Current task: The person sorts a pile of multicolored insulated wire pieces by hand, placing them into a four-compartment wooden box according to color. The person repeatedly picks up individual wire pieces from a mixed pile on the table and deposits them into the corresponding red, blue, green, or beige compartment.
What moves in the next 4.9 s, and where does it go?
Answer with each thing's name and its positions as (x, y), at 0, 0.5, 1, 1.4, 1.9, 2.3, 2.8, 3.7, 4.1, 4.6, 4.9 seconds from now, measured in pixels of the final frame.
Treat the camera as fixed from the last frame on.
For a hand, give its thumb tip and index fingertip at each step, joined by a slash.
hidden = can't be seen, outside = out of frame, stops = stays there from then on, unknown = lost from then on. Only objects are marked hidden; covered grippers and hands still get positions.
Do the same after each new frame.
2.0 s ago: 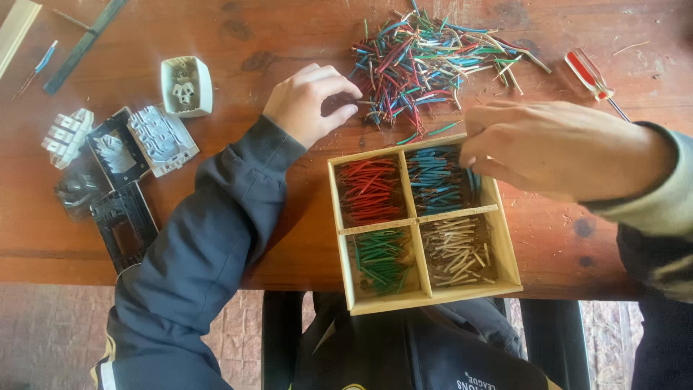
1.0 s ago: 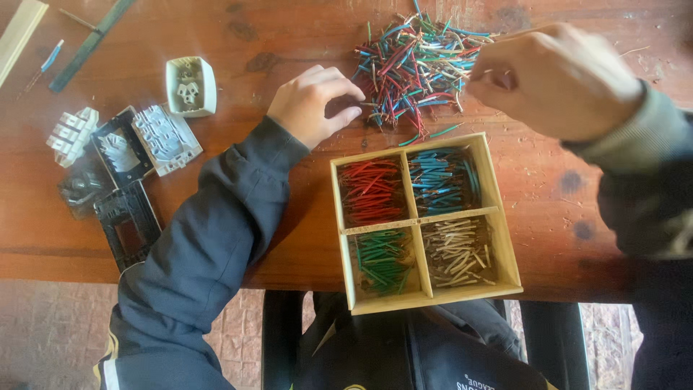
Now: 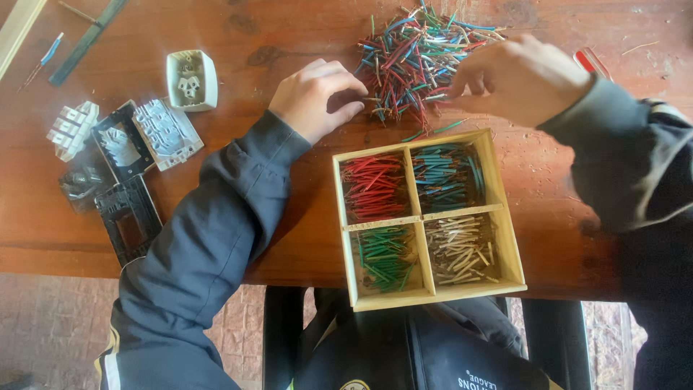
blue wire piece: (442, 92) (465, 150) (476, 176) hidden hidden hidden hidden hidden hidden hidden hidden
blue wire piece: hidden hidden hidden hidden hidden hidden (383, 111) (399, 93) (402, 95) (403, 104) (402, 101)
left hand: (361, 104)/(361, 95) (360, 103)/(361, 96) (360, 103)/(362, 97) (361, 103)/(362, 97) (360, 102)/(358, 99) (378, 114)/(387, 97) (377, 100)/(377, 101) (378, 90)/(381, 90) (379, 99)/(384, 97) (385, 105)/(383, 86) (387, 105)/(384, 75)
right hand: (456, 100)/(459, 97) (486, 142)/(478, 144) (482, 163)/(489, 167) (488, 180)/(506, 190) (463, 83)/(478, 89) (435, 74)/(438, 82) (433, 77)/(437, 85) (425, 99)/(422, 84) (423, 103)/(421, 91) (422, 111)/(413, 100) (422, 106)/(413, 97)

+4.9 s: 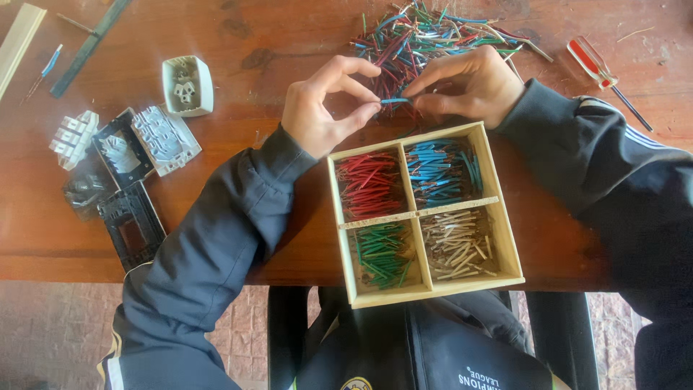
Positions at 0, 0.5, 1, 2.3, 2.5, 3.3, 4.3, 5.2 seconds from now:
blue wire piece: (394, 101) (405, 99) (477, 161) (476, 170) (476, 170) hidden hidden hidden
beige wire piece: hidden hidden hidden (365, 104) (363, 109) (389, 133) hidden hidden
left hand: (378, 105)/(375, 76) (387, 119)/(379, 81) (359, 93)/(369, 67) (361, 103)/(361, 95) (356, 102)/(354, 102) (389, 141)/(379, 125) (356, 103)/(355, 96) (361, 109)/(349, 80)
right hand: (416, 104)/(406, 95) (421, 97)/(419, 90) (481, 144)/(468, 146) (486, 148)/(489, 153) (478, 129)/(476, 123) (399, 136)/(397, 135) (527, 210)/(499, 217) (438, 141)/(427, 115)

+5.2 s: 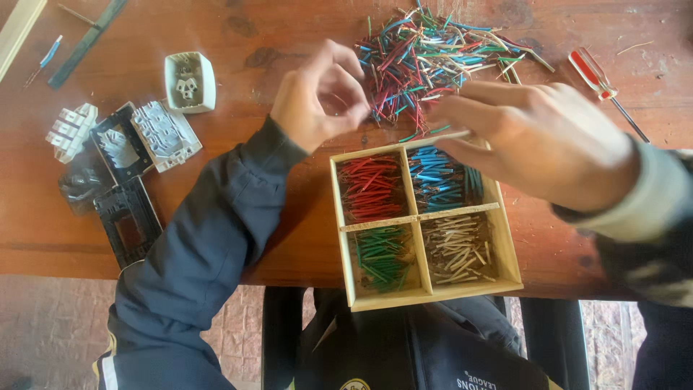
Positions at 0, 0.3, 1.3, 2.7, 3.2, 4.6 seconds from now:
red wire piece: (368, 110) (396, 133) hidden hidden hidden hidden
red wire piece: hidden hidden (375, 110) (381, 194) hidden hidden
left hand: (365, 109)/(355, 80) (383, 140)/(371, 114) (367, 105)/(361, 106) (378, 136)/(381, 120) (370, 117)/(365, 117) (363, 84)/(368, 85)
right hand: (441, 144)/(431, 118) (414, 126)/(417, 123) (409, 156)/(410, 149) (392, 187)/(394, 189) (420, 132)/(425, 134) (415, 107)/(414, 104)

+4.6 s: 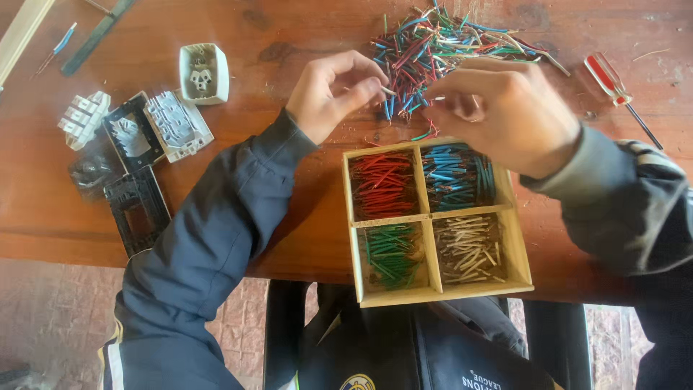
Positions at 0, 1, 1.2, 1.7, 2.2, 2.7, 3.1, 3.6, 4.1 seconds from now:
beige wire piece: (387, 90) (415, 104) (413, 105) (411, 96) (411, 100) (413, 103) (441, 139) (472, 225) hidden
left hand: (378, 82)/(383, 84) (402, 118)/(404, 109) (402, 117)/(404, 109) (397, 108)/(395, 103) (403, 107)/(404, 96) (401, 107)/(403, 101) (414, 146)/(423, 112) (387, 119)/(398, 101) (374, 101)/(384, 95)
right hand: (429, 107)/(429, 104) (422, 106)/(426, 110) (420, 106)/(425, 109) (421, 96)/(426, 99) (422, 103)/(426, 99) (423, 102)/(425, 102) (461, 145)/(462, 146) (490, 223)/(487, 214) (467, 98)/(469, 101)

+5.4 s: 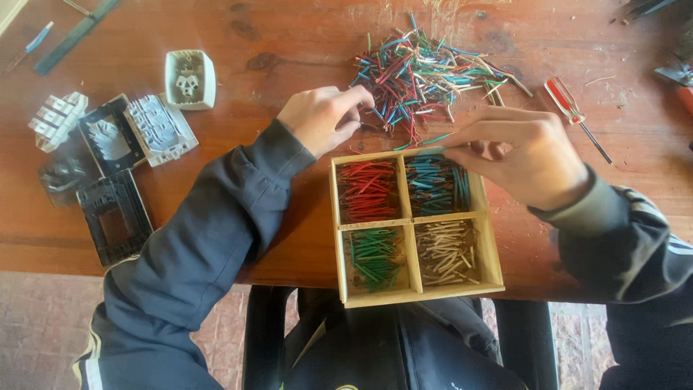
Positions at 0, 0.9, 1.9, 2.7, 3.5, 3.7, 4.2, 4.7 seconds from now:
blue wire piece: hidden hidden hidden hidden (358, 99) (360, 98) (398, 123) (392, 122)
left hand: (351, 120)/(366, 107) (384, 127)/(374, 110) (385, 123)/(387, 107) (362, 113)/(364, 110) (338, 100)/(355, 74) (346, 96)/(355, 68) (381, 114)/(372, 101) (385, 135)/(378, 105)
right hand: (446, 151)/(447, 150) (390, 121)/(393, 114) (435, 122)/(427, 121) (434, 158)/(440, 162) (434, 111)/(450, 117) (435, 111)/(441, 118) (396, 126)/(400, 119) (403, 118)/(405, 125)

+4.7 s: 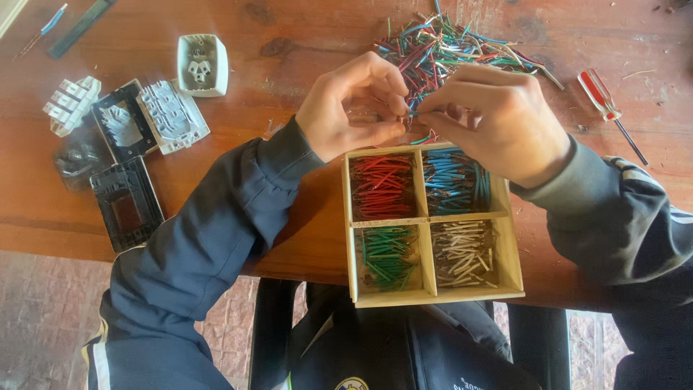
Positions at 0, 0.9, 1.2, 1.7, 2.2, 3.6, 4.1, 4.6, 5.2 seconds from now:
blue wire piece: (412, 115) (436, 161) hidden hidden hidden hidden hidden hidden hidden
blue wire piece: hidden (357, 95) (360, 92) (383, 96) (411, 129) hidden hidden hidden hidden
blue wire piece: hidden hidden hidden hidden hidden (389, 114) (397, 96) (407, 111) (419, 127)
left hand: (404, 128)/(398, 96) (368, 104)/(361, 89) (357, 102)/(358, 91) (373, 103)/(370, 65) (404, 137)/(395, 100) (377, 115)/(377, 108) (378, 94)/(387, 92) (401, 119)/(399, 99) (405, 131)/(382, 106)
right hand: (423, 110)/(425, 118) (443, 156)/(442, 157) (449, 152)/(445, 153) (449, 114)/(445, 114) (415, 130)/(417, 125) (450, 142)/(454, 146) (435, 108)/(429, 98) (435, 109)/(437, 113) (433, 129)/(424, 125)

